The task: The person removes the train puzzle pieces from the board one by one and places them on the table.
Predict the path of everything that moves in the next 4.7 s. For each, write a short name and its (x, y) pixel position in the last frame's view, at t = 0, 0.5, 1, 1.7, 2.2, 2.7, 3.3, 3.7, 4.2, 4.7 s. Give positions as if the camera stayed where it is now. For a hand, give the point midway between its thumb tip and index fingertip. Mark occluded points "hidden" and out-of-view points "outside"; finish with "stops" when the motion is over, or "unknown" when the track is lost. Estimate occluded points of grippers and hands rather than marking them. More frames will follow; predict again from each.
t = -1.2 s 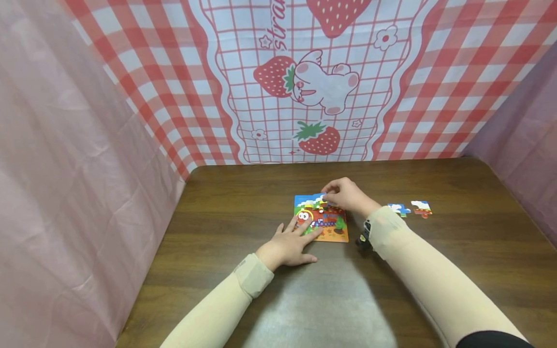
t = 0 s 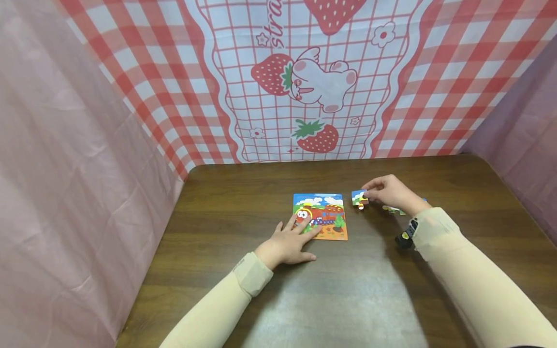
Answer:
corner puzzle piece with sky and green hill: (359, 199) (368, 203) (369, 204) (369, 205) (369, 205) (370, 203) (371, 201) (371, 201) hidden hidden
right hand: (367, 192) (375, 197) (377, 199) (377, 200) (374, 197) (358, 199) (334, 209) stops

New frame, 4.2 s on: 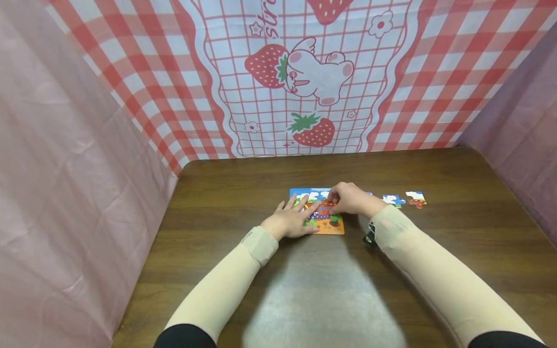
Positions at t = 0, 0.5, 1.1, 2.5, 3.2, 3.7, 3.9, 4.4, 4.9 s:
red and green train carriage puzzle piece: (331, 211) (331, 210) (331, 210) (330, 209) (328, 209) (328, 208) (330, 208) (342, 204) (362, 200)
right hand: (333, 207) (334, 206) (334, 208) (336, 203) (336, 203) (339, 201) (340, 201) (352, 198) (372, 196)

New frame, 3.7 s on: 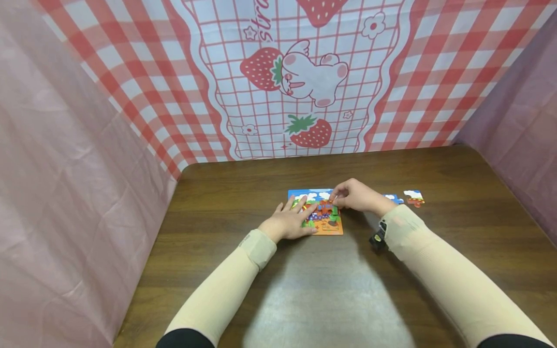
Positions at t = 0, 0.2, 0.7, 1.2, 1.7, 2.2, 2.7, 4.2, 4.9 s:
red and green train carriage puzzle piece: (326, 209) (327, 209) (339, 204) (360, 200) (385, 201) (415, 214) (419, 218) stops
right hand: (336, 201) (338, 201) (350, 198) (369, 196) (395, 196) (421, 207) (427, 209) (331, 220) (332, 216)

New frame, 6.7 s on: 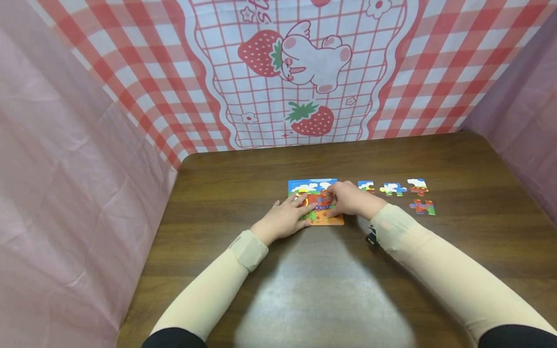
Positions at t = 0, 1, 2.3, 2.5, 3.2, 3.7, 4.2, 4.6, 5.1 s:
red puzzle piece with blue train wheels: (316, 202) (316, 202) (314, 202) (315, 202) (314, 202) (314, 200) (325, 195) (344, 194) (369, 201)
right hand: (332, 209) (326, 201) (318, 190) (317, 193) (318, 194) (318, 192) (330, 184) (351, 183) (374, 191)

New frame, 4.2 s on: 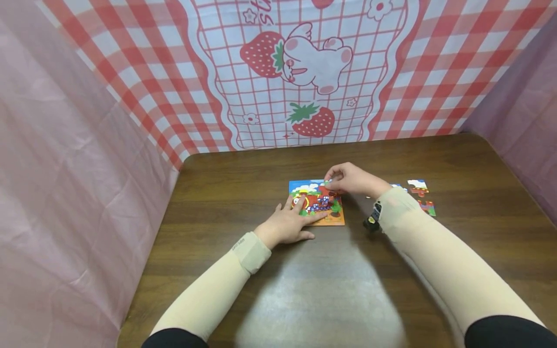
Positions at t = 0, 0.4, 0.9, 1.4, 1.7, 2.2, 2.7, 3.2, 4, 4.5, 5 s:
red puzzle piece with blue train wheels: (326, 195) (345, 194) (370, 201) (390, 210) (398, 215) stops
right hand: (331, 185) (352, 183) (375, 191) (394, 200) (399, 204) (401, 205) (402, 205) (402, 205) (360, 188) (324, 191) (308, 197)

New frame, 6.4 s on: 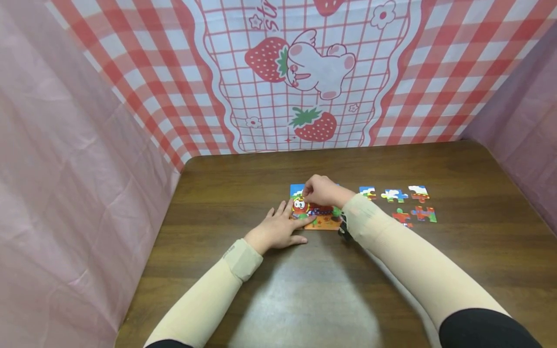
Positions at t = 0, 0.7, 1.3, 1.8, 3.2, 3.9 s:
train face puzzle piece: (299, 205) (303, 200) (342, 197) (370, 209) (377, 218) (376, 221)
right hand: (309, 199) (314, 194) (350, 192) (375, 203) (378, 206) (346, 207)

